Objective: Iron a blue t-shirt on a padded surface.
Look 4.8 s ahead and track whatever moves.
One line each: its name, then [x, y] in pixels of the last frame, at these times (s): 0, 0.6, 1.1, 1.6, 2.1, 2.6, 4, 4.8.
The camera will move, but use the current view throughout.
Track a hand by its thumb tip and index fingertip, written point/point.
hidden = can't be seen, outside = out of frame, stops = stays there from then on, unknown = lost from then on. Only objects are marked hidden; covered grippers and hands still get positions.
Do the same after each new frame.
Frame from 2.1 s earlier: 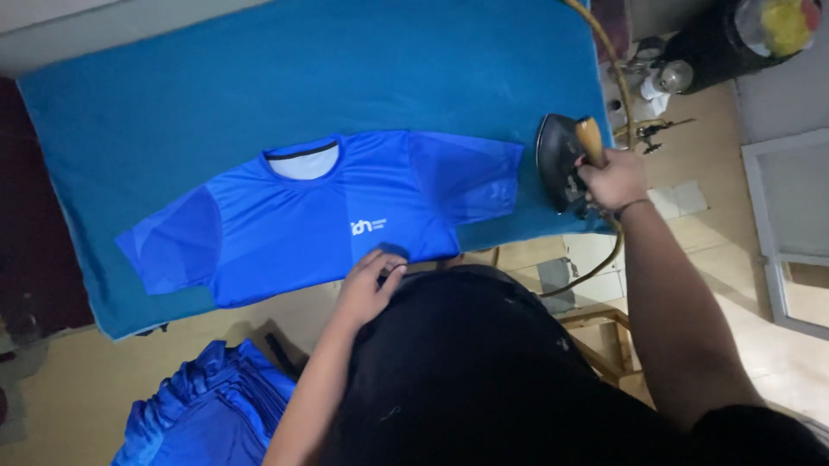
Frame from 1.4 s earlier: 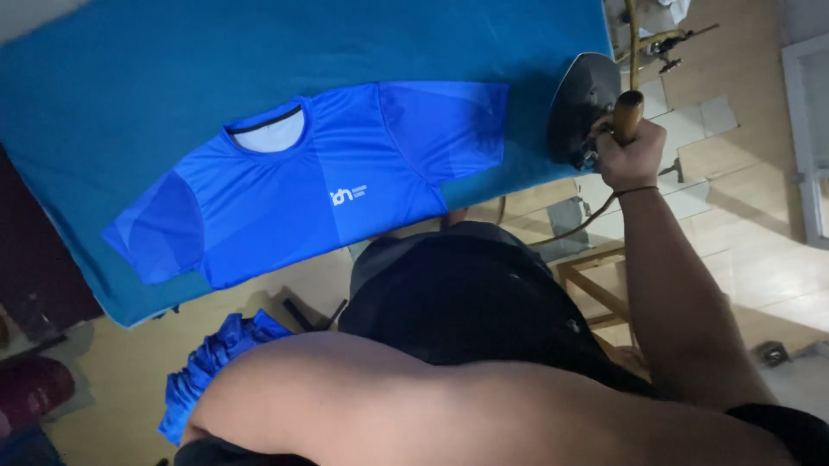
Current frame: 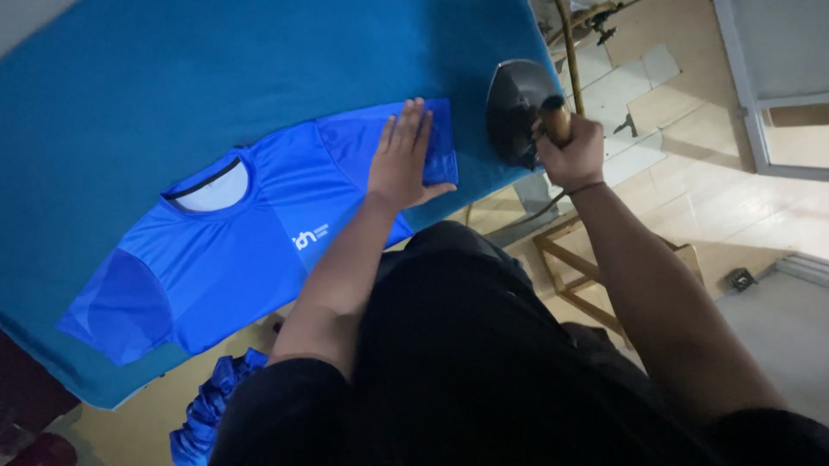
steam iron with wooden handle: [526, 115] [517, 117] [505, 107] [509, 118] [501, 117] [524, 135] [520, 122] [508, 125]
left hand: [452, 191]/[423, 111] [457, 194]/[426, 110] [447, 230]/[431, 173] [468, 220]/[466, 162] [383, 223]/[308, 186] [373, 234]/[298, 195] [354, 291]/[330, 273] [333, 329]/[331, 333]
right hand: [545, 136]/[538, 133] [535, 135]/[534, 132] [526, 128]/[535, 124] [526, 133]/[528, 121] [518, 131]/[526, 101] [544, 149]/[534, 149] [543, 137]/[550, 127] [530, 136]/[533, 119]

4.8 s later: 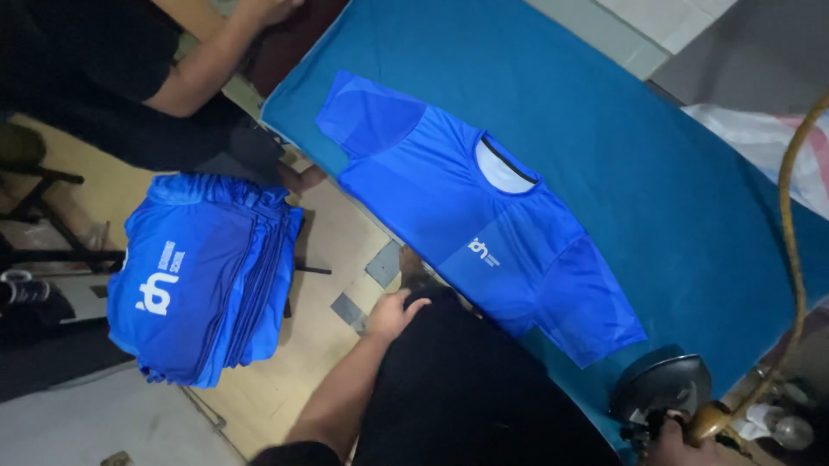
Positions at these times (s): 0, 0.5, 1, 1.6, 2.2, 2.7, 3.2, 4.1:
steam iron with wooden handle: [665, 392] [671, 396] [686, 388] [684, 387] [690, 424] outside outside [684, 446]
left hand: [422, 296]/[406, 291] [363, 406]/[359, 406] [376, 306]/[368, 307] [374, 322]/[365, 319] [489, 307]/[483, 301] [683, 395]/[695, 384] [711, 342]/[742, 358] [614, 270]/[641, 288]
right hand: [670, 418]/[680, 414] [676, 423]/[682, 417] [696, 405]/[706, 409] [695, 406]/[697, 406] [697, 452]/[694, 448] outside outside outside/[694, 465]

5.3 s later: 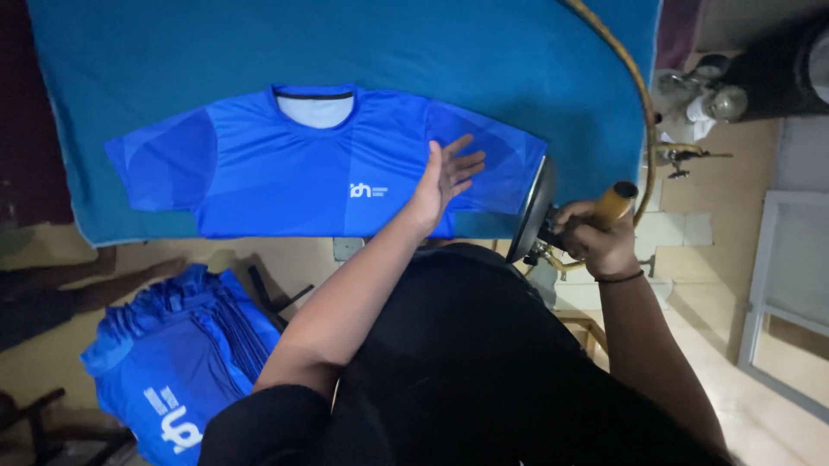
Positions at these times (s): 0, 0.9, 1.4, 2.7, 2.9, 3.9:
steam iron with wooden handle: [553, 215] [535, 204] [517, 199] [568, 202] [561, 198] [566, 194]
left hand: [431, 141]/[470, 135] [425, 145]/[461, 135] [422, 145]/[458, 137] [498, 128]/[507, 132] [517, 119]/[524, 126] [539, 114]/[550, 127]
right hand: [576, 231]/[569, 218] [560, 212]/[548, 202] [542, 208]/[533, 192] [582, 224]/[573, 220] [577, 223]/[568, 220] [580, 221]/[582, 214]

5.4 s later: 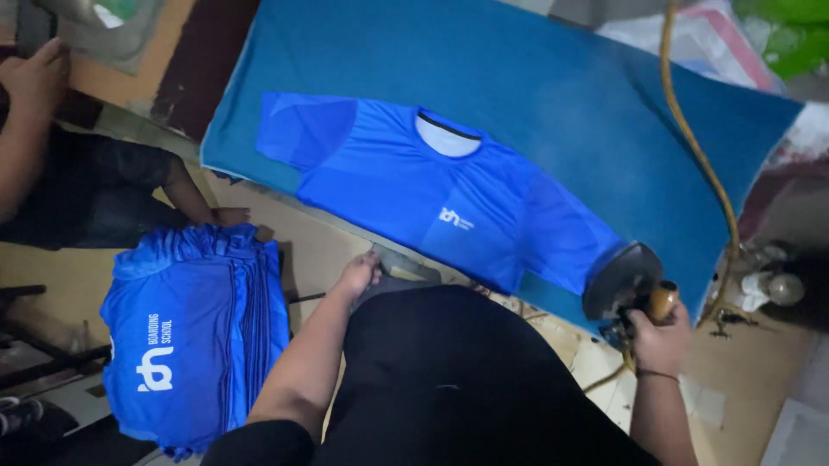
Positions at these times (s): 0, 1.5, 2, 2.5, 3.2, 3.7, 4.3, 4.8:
steam iron with wooden handle: [627, 286] [599, 294] hidden hidden [523, 265] [521, 264] [529, 276] [543, 273]
left hand: [375, 253]/[380, 257] [342, 298]/[339, 297] [331, 314]/[330, 309] [258, 356]/[254, 362] [361, 272]/[356, 260] [453, 271]/[443, 214] [432, 296]/[429, 226] [432, 298]/[431, 227]
right hand: [633, 305]/[657, 291] [609, 318]/[620, 312] unknown

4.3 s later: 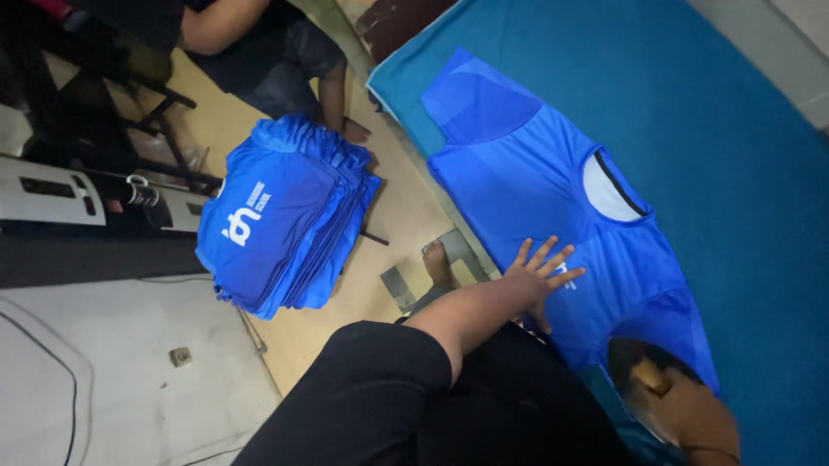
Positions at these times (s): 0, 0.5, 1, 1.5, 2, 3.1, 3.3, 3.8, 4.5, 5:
steam iron with wooden handle: [648, 381] [660, 384] [679, 376] [698, 381] [680, 356] [681, 353] [672, 350] [693, 345] [733, 389] [758, 433]
left hand: [543, 336]/[584, 270] [543, 339]/[586, 273] [545, 336]/[588, 272] [553, 332]/[592, 264] [561, 331]/[595, 264] [547, 339]/[592, 274] [551, 328]/[591, 265] [554, 334]/[594, 270] [572, 346]/[624, 310] [668, 453]/[699, 449]
right hand: [637, 376]/[663, 381] [655, 396]/[673, 393] [689, 395]/[727, 366] [706, 402]/[717, 396] [688, 372]/[702, 366] [696, 360]/[711, 369] [677, 368]/[686, 366] [703, 368]/[705, 368] [740, 407]/[788, 402] [758, 453]/outside

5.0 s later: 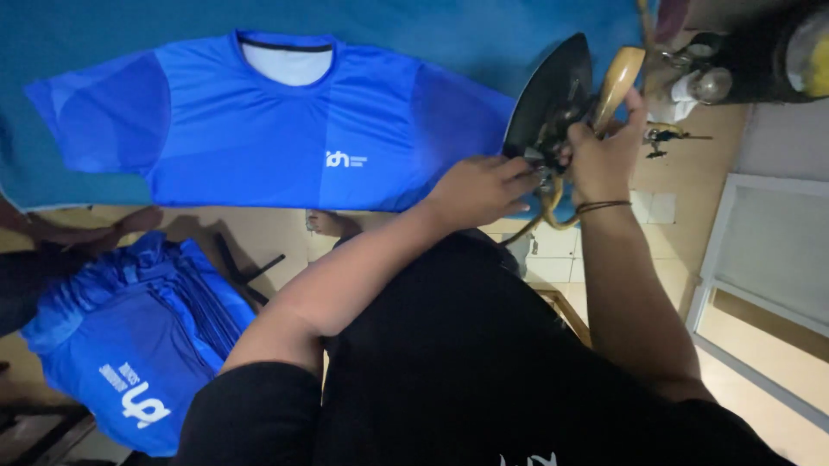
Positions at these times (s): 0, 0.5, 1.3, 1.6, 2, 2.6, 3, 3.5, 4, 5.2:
steam iron with wooden handle: [562, 114] [572, 121] [571, 124] [571, 124] [571, 122] [540, 148] [569, 135] [597, 132] [595, 148] [601, 158]
left hand: [526, 207]/[537, 179] [516, 195]/[529, 187] [523, 194]/[525, 188] [527, 202]/[524, 186] [525, 218]/[534, 177] [575, 137]/[539, 132] [623, 162]/[587, 141] [645, 173]/[619, 144] [622, 184]/[614, 135] [400, 181]/[390, 169]
right hand: [574, 128]/[616, 83] [585, 142]/[615, 114] [580, 147]/[607, 113] [578, 148]/[604, 113] [578, 150]/[599, 109] [535, 192]/[577, 146] [568, 171]/[612, 158] [590, 156]/[630, 166] [611, 163]/[630, 154] [619, 158]/[647, 148]

